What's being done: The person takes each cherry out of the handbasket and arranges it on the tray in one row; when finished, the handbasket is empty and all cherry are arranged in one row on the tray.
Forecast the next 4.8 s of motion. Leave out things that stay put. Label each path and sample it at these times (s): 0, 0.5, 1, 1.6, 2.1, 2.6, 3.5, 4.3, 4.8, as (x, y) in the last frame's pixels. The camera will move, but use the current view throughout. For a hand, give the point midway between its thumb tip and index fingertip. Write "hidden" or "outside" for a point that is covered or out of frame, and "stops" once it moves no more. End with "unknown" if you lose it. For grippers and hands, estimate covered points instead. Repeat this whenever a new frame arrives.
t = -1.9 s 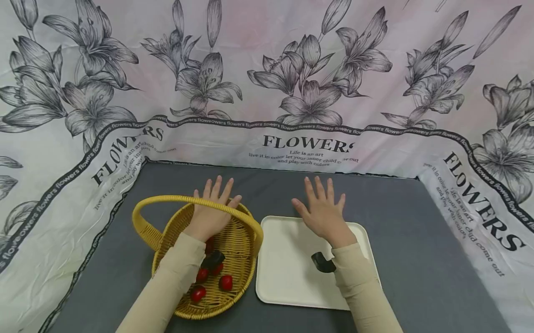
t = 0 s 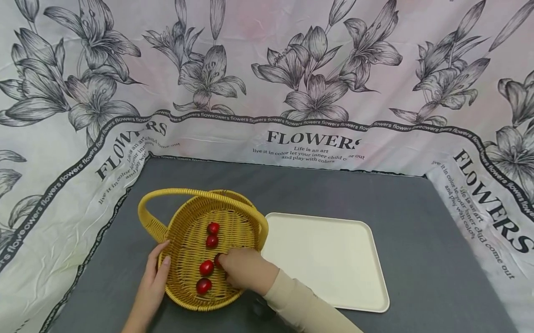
red cherry: (227, 274) (226, 269) (252, 269) (296, 232) (277, 224) (275, 227) (276, 230) stops
right hand: (232, 271) (231, 270) (254, 271) (293, 233) (278, 226) (275, 228) (275, 229) (249, 259) (225, 250)

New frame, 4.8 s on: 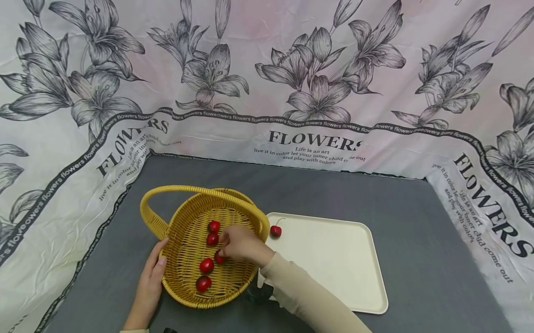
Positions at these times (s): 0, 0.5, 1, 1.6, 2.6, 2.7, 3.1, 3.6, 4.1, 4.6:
red cherry: (220, 257) (220, 255) (217, 254) (283, 260) (290, 229) (289, 229) (290, 230) stops
right hand: (225, 249) (227, 256) (221, 256) (281, 262) (291, 228) (291, 228) (291, 231) (292, 233) (290, 243) (242, 267)

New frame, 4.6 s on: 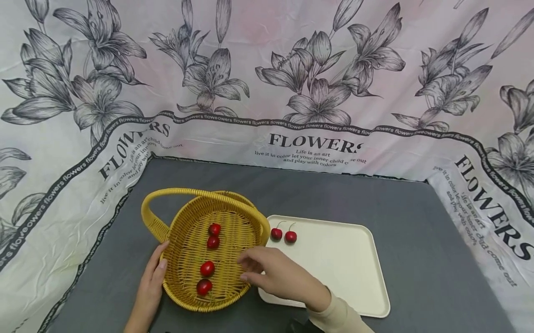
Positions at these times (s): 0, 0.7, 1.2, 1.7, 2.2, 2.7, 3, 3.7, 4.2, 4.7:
red cherry: (207, 268) (205, 269) (205, 264) (231, 277) (296, 261) (308, 234) stops
right hand: (243, 270) (214, 265) (211, 268) (232, 277) (299, 260) (311, 234) (310, 235) (311, 235) (314, 234) (235, 254)

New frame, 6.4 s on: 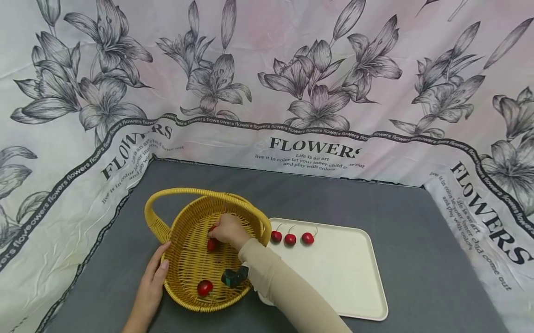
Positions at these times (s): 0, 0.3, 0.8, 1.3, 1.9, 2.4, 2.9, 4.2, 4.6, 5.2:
red cherry: (214, 229) (206, 243) (256, 269) (324, 246) (331, 239) (327, 241) stops
right hand: (219, 234) (207, 246) (253, 267) (322, 241) (333, 238) (331, 241) (330, 242) (245, 257) (210, 263) (205, 285)

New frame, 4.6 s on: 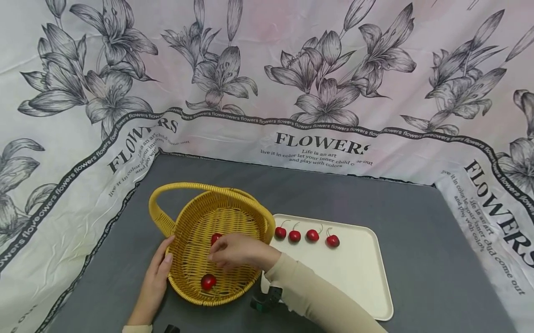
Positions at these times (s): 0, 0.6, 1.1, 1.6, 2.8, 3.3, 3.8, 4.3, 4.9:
red cherry: (208, 281) (206, 285) (207, 283) (219, 265) (353, 239) (348, 242) stops
right hand: (213, 257) (208, 280) (209, 282) (220, 263) (352, 238) (348, 242) (348, 243) (349, 242) (342, 242)

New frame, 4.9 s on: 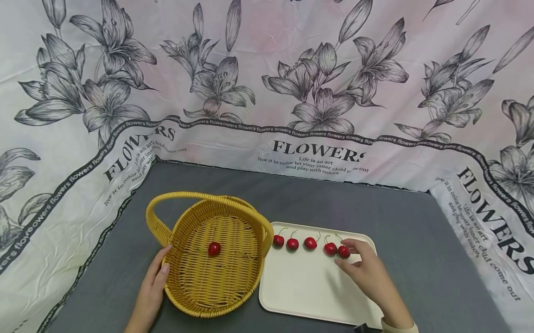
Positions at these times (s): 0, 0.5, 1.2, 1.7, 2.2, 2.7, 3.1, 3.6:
red cherry: (214, 249) (214, 249) (214, 249) (213, 248) (210, 245) (264, 289) (339, 267) (357, 255)
right hand: (340, 250) (272, 268) (223, 240) (219, 247) (210, 251) (262, 283) (339, 261) (360, 249)

